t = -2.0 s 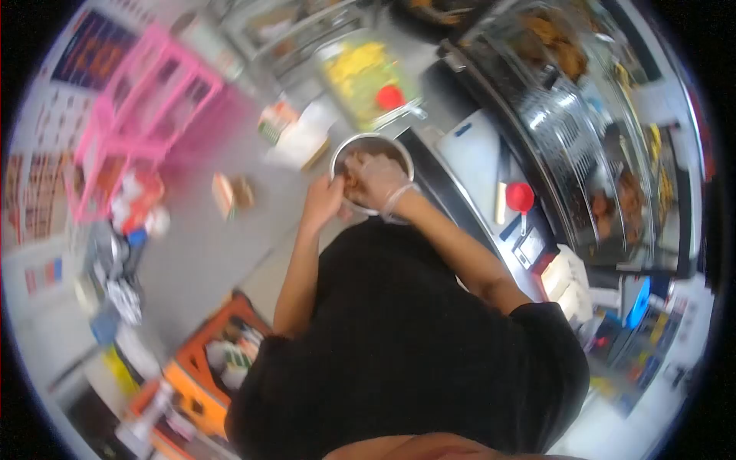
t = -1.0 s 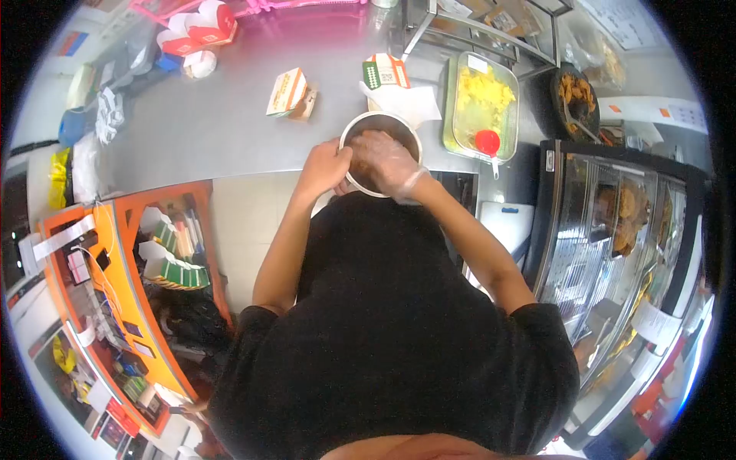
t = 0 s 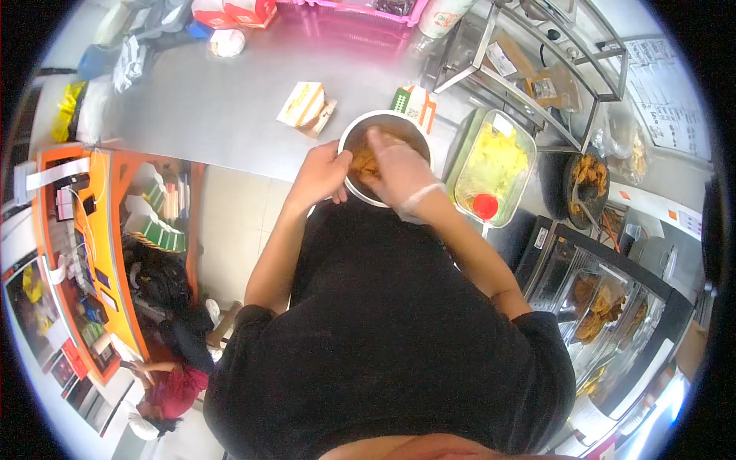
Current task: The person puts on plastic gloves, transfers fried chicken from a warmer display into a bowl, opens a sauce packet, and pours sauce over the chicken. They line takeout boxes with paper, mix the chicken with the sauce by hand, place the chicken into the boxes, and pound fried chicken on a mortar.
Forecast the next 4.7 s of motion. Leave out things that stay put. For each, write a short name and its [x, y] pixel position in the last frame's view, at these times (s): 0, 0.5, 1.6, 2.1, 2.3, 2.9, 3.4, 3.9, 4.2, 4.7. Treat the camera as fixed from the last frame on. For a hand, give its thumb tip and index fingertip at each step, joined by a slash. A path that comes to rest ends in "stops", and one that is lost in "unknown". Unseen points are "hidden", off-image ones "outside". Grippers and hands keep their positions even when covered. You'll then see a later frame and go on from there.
round steel mixing bowl: [385, 159] [382, 157] [370, 156] [369, 160] [367, 159] [364, 171] [333, 183] [342, 182] [364, 186] [377, 191]
first handful of sauced chicken pieces: [366, 164] [370, 166] [365, 178] [357, 166] [355, 168] [347, 173] [317, 194] [329, 187] [348, 192] [362, 198]
left hand: [344, 155]/[351, 161] [340, 152]/[347, 160] [329, 154]/[337, 161] [328, 156]/[335, 167] [326, 157]/[332, 168] [320, 171]/[327, 179] [297, 199]/[305, 195] [314, 194]/[317, 185] [337, 200]/[334, 182] [411, 129]/[370, 115]
right hand: [376, 173]/[368, 148] [390, 174]/[372, 158] [367, 176]/[353, 168] [370, 163]/[364, 152] [362, 178]/[355, 172] [353, 195]/[350, 159] [327, 197]/[319, 183] [345, 198]/[329, 182] [358, 198]/[348, 181] [369, 199]/[370, 188]

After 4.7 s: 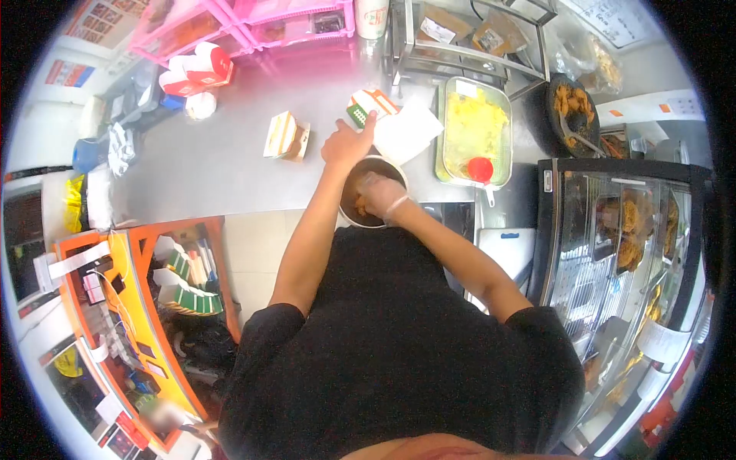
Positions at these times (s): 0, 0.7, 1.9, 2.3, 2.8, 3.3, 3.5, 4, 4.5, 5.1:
paper-lined green and orange takeout box: [389, 124] [385, 105] stops
first handful of sauced chicken pieces: [361, 202] [362, 186] [386, 125] stops
second handful of sauced chicken pieces: hidden hidden [369, 187] [369, 187] [369, 187] [371, 192] [375, 210] [373, 205] [382, 116] [388, 126]
left hand: [377, 121]/[341, 124] [368, 121]/[352, 98] [376, 135]/[368, 115] [374, 135]/[366, 106] [351, 146]/[339, 131] [343, 182]/[345, 169] [346, 182]/[349, 167] [347, 180]/[348, 166] [339, 185]/[340, 170] [340, 187]/[341, 171]
right hand: [367, 200]/[365, 190] [362, 189]/[359, 175] [386, 125]/[384, 116] [393, 115]/[388, 116] [386, 156]/[376, 154] [373, 193]/[369, 188] [375, 210]/[376, 208] [367, 193]/[368, 199] [381, 118]/[379, 118] [393, 126]/[387, 125]

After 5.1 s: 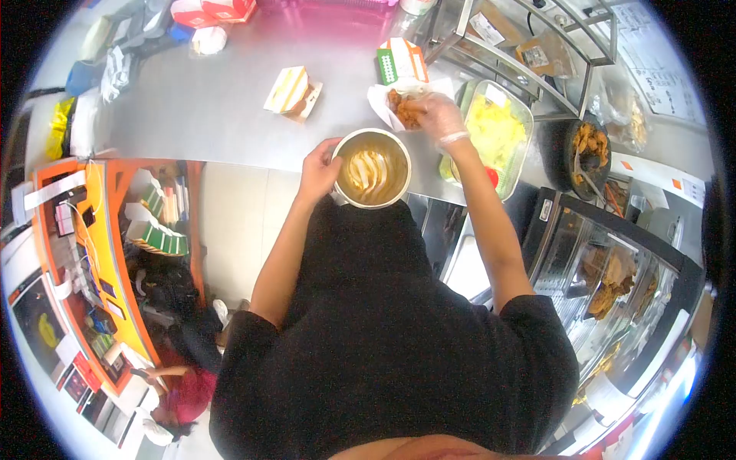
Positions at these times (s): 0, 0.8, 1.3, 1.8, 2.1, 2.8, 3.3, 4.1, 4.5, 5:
round steel mixing bowl: [370, 168] [401, 112] [444, 77] [432, 56] [385, 58] [416, 188] [417, 350] [445, 372] stops
left hand: [339, 160]/[344, 144] [372, 97]/[383, 71] [415, 71]/[442, 59] [388, 53]/[412, 35] [339, 74]/[325, 45] [388, 176]/[391, 151] [425, 342]/[439, 333] [437, 369]/[442, 352] [452, 350]/[449, 345] [451, 383]/[466, 382]
right hand: [413, 112]/[407, 109] [402, 117]/[387, 92] [421, 103]/[411, 96] [420, 112]/[411, 100] [441, 97]/[430, 87] [510, 196]/[493, 173] [399, 391]/[407, 381] [416, 420]/[422, 413] [458, 400]/[464, 387] [487, 361]/[496, 345]

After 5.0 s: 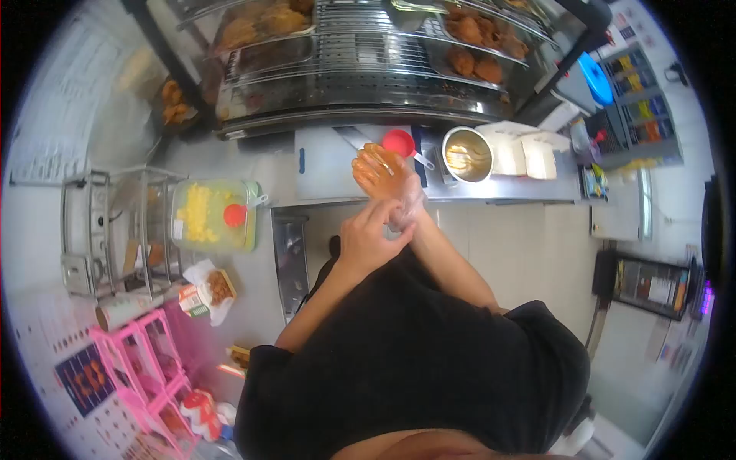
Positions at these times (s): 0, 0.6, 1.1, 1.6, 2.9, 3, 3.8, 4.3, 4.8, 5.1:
left hand: [412, 223]/[403, 207] [479, 192]/[478, 184] [485, 153]/[478, 152] [475, 153]/[471, 154] [266, 176]/[269, 176] [235, 204]/[242, 205] [234, 305]/[247, 308] [241, 301]/[255, 297] [250, 299]/[260, 299] [244, 299]/[253, 301]
right hand: [396, 153]/[373, 147] [465, 174]/[471, 162] [470, 168]/[472, 168] [479, 169]/[479, 170] [386, 122]/[378, 122] [279, 134]/[277, 133] [161, 110]/[164, 107] [172, 98]/[173, 97] [170, 101]/[174, 95] [168, 111]/[176, 100]

